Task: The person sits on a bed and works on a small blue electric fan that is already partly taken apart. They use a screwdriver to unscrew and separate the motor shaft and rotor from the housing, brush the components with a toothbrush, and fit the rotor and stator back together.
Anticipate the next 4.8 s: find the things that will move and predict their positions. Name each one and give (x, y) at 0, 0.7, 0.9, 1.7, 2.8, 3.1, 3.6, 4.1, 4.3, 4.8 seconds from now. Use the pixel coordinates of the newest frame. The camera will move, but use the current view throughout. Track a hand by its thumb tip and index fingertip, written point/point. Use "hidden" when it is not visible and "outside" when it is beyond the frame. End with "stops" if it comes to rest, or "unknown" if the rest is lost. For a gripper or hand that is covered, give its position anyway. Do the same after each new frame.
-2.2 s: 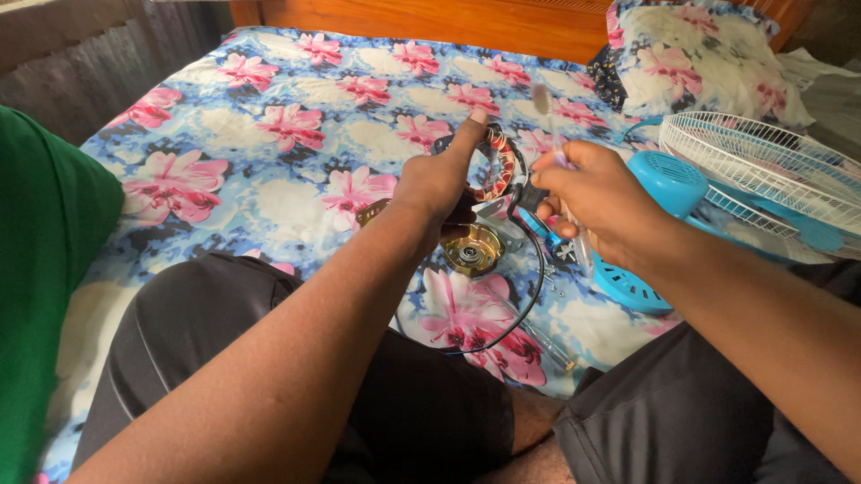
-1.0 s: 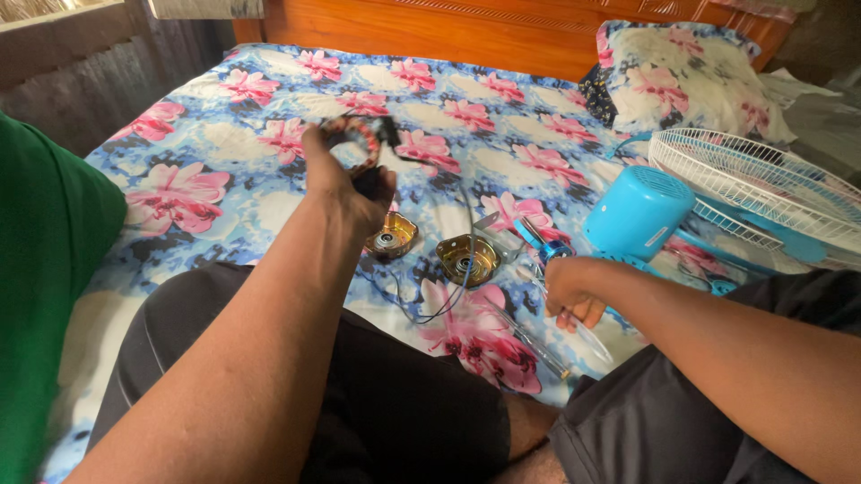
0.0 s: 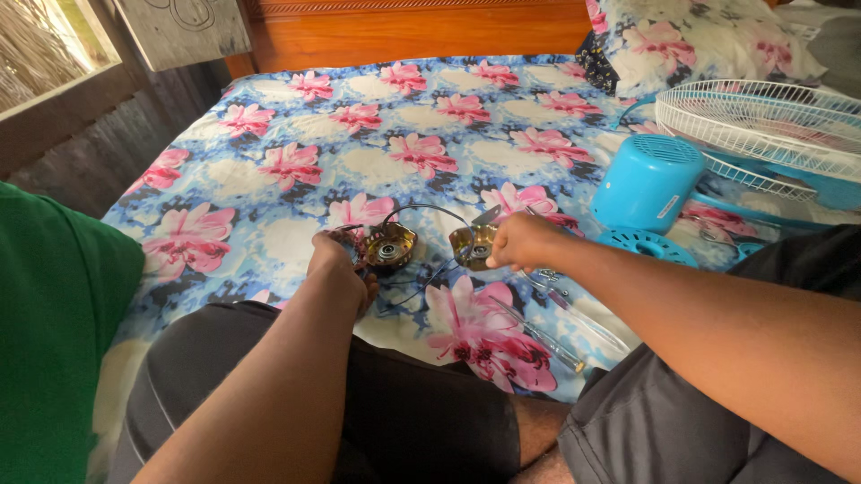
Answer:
blue stator with copper windings and wires: (348, 249) (335, 274) stops
brass motor end cap: (475, 246) (423, 228) (421, 236) (433, 239) (428, 241) (426, 244) (427, 240) (421, 232) (429, 215) (430, 218)
blue rotor with steel shaft: (556, 252) (556, 252) (556, 252) (511, 173) (436, 217) (436, 222) (435, 221) (450, 173) (455, 175) (437, 201)
left hand: (320, 237)/(346, 254) (388, 196)/(433, 214) (386, 202)/(432, 208) (410, 220)/(448, 214) (404, 214)/(437, 217) (405, 221)/(432, 223) (399, 213)/(431, 213) (399, 219)/(433, 209) (404, 201)/(439, 189) (396, 196)/(433, 203)
right hand: (490, 266)/(500, 263) (464, 232)/(460, 232) (515, 198)/(514, 200) (527, 164)/(523, 168) (454, 232)/(436, 193) (453, 241)/(437, 202) (451, 241)/(438, 198) (468, 187)/(462, 147) (473, 188)/(466, 148) (454, 220)/(444, 174)

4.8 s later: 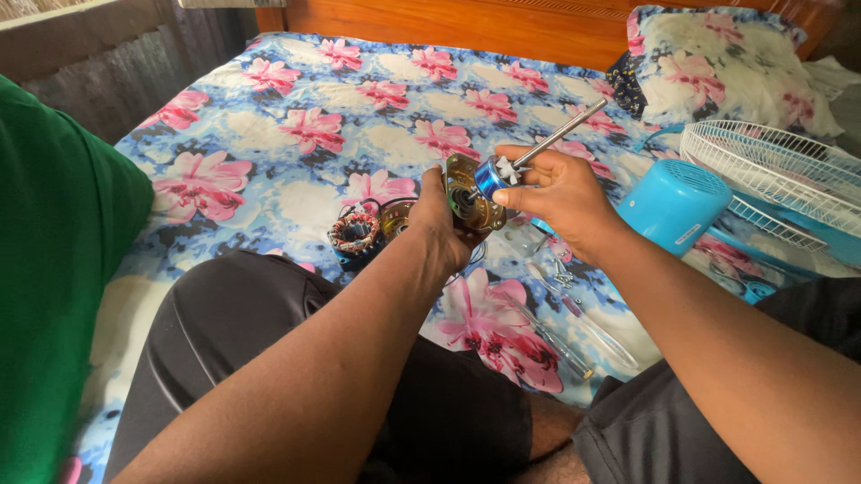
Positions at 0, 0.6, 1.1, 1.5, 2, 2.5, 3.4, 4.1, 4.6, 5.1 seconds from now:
brass motor end cap: (470, 195) (463, 200) (468, 195) (464, 207) (487, 232) (483, 244) (492, 258) stops
brass motor end cap: (397, 219) (397, 219) (397, 219) (397, 219) (397, 219) (397, 219) (439, 228) (507, 194) (492, 186) (500, 183)
blue rotor with steel shaft: (495, 176) (484, 189) (488, 188) (482, 194) (489, 211) (504, 141) (539, 167) (560, 153) (533, 154) (518, 167)
left hand: (435, 168)/(469, 182) (426, 166)/(447, 192) (431, 163)/(446, 198) (429, 173)/(463, 192) (478, 217)/(497, 228) (476, 233)/(492, 244) (441, 245)/(427, 238) (481, 193)/(490, 193) (475, 194)/(480, 194) (483, 190)/(475, 177)
right hand: (500, 200)/(495, 152) (489, 216)/(486, 165) (490, 217)/(489, 166) (489, 221)/(484, 174) (490, 225)/(480, 191) (517, 161)/(519, 127) (549, 155)/(540, 163) (576, 142)/(566, 149) (539, 157)/(546, 140) (520, 176)/(528, 153)

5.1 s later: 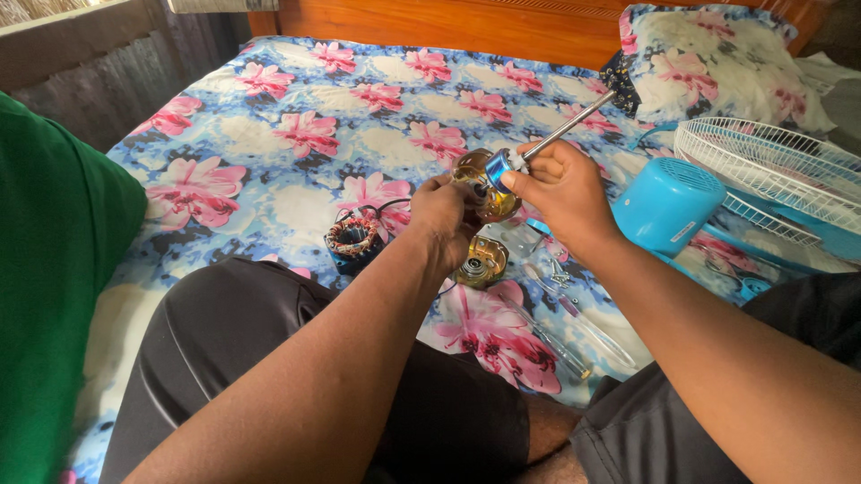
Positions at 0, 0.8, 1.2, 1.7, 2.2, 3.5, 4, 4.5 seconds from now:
brass motor end cap: (486, 186) (478, 195) (487, 196) (482, 198) (480, 218) (496, 216) (502, 212) (482, 213)
blue rotor with steel shaft: (504, 169) (497, 183) (500, 185) (491, 192) (486, 195) (498, 204) (508, 199) (492, 199)
left hand: (473, 192)/(465, 179) (459, 193)/(474, 188) (465, 189)/(476, 184) (468, 182)/(487, 180) (466, 169)/(491, 189) (458, 183)/(492, 196) (461, 181)/(493, 194) (447, 186)/(482, 195)
right hand: (508, 178)/(517, 154) (506, 204)/(514, 171) (505, 206)/(515, 176) (498, 214)/(505, 183) (485, 202)/(497, 159) (515, 159)/(518, 168) (528, 151)/(521, 162) (495, 214)/(490, 170)

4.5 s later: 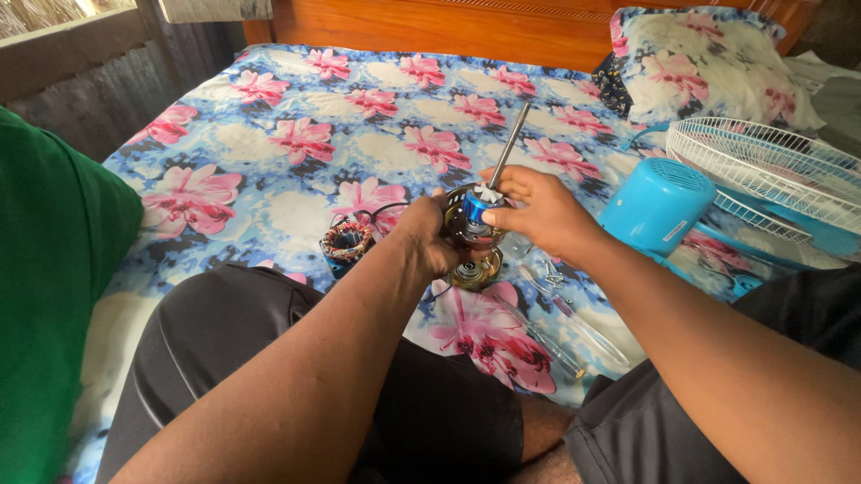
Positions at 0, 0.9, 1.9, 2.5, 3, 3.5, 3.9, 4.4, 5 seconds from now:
blue stator with copper windings and wires: (347, 246) (347, 246) (347, 246) (347, 246) (354, 230) (486, 141) (602, 89) (567, 85) (545, 104)
brass motor end cap: (472, 218) (468, 221) (452, 218) (299, 127) (313, 131) (372, 140) (461, 186) (478, 205) (477, 201)
blue rotor with steel shaft: (483, 204) (477, 211) (449, 206) (292, 114) (309, 119) (370, 124) (468, 168) (487, 188) (487, 185)
left hand: (440, 192)/(474, 200) (437, 193)/(469, 206) (424, 199)/(455, 195) (254, 118)/(289, 104) (252, 129)/(299, 108) (333, 121)/(375, 104) (431, 153)/(476, 162) (449, 169)/(499, 191) (456, 169)/(502, 191)
right hand: (486, 219)/(480, 175) (480, 224)/(474, 194) (501, 177)/(488, 180) (401, 254)/(410, 225) (334, 249)/(361, 221) (525, 109)/(468, 134) (641, 64)/(579, 79) (587, 81)/(585, 77) (564, 118)/(550, 66)

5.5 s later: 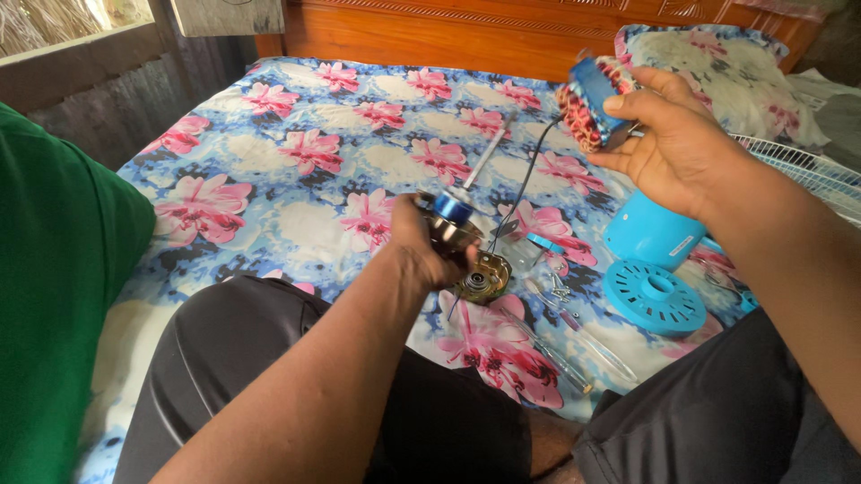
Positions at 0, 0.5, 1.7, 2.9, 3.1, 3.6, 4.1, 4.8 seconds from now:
blue stator with copper windings and wires: (596, 102) (595, 139) (590, 138) (586, 167) (580, 170) (566, 176) (549, 163) (515, 174)
brass motor end cap: (448, 226) (423, 204) (431, 197) (469, 222) (469, 220) (472, 219) (469, 206) (467, 205)
blue rotor with steel shaft: (453, 206) (428, 183) (441, 181) (489, 214) (486, 212) (493, 211) (489, 198) (484, 190)
left hand: (417, 192)/(468, 211) (381, 180)/(441, 191) (404, 166)/(455, 187) (457, 186)/(494, 217) (457, 186)/(492, 218) (458, 184)/(492, 220) (454, 169)/(487, 193) (446, 167)/(483, 189)
right hand: (616, 105)/(628, 68) (627, 127)/(570, 136) (617, 83)/(589, 96) (585, 105)/(569, 129) (584, 111)/(562, 133) (569, 127)/(546, 151) (551, 146)/(535, 157) (520, 166)/(531, 175)

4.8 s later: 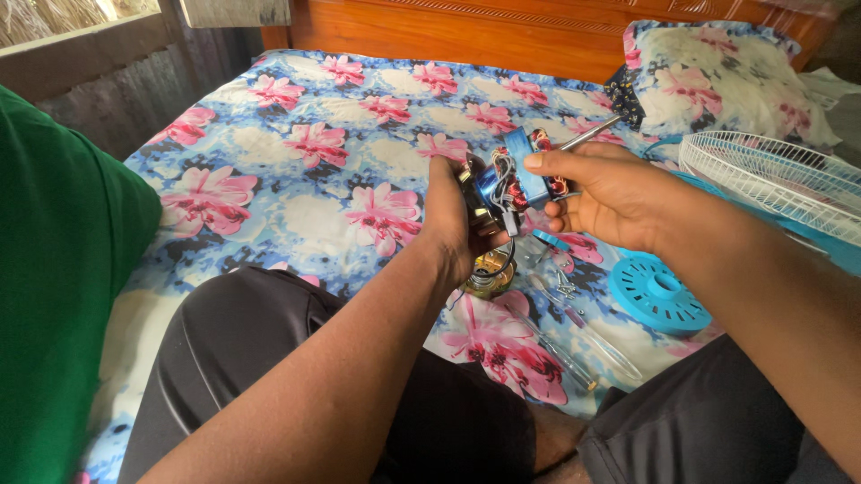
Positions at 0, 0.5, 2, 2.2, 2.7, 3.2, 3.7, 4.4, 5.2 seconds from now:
blue stator with copper windings and wires: (527, 168) (516, 167) (512, 161) (513, 159) (527, 161) (504, 175) (519, 170) (518, 176) (573, 109)
brass motor end cap: (476, 199) (472, 201) (472, 204) (470, 200) (475, 193) (458, 193) (472, 192) (471, 197) (454, 193)
blue rotor with steel shaft: (494, 184) (483, 186) (484, 189) (484, 187) (493, 181) (473, 183) (489, 185) (488, 188) (467, 179)
left hand: (455, 161)/(493, 183) (451, 159)/(490, 179) (447, 168)/(498, 166) (448, 169)/(497, 168) (453, 150)/(492, 167) (437, 147)/(482, 166) (449, 151)/(488, 177) (450, 153)/(483, 174) (429, 152)/(464, 174)
right hand: (533, 160)/(542, 170) (522, 159)/(520, 165) (494, 171)/(526, 141) (497, 169)/(529, 138) (541, 141)/(524, 160) (517, 169)/(517, 175) (535, 164)/(532, 170) (532, 171)/(515, 144) (607, 101)/(581, 97)

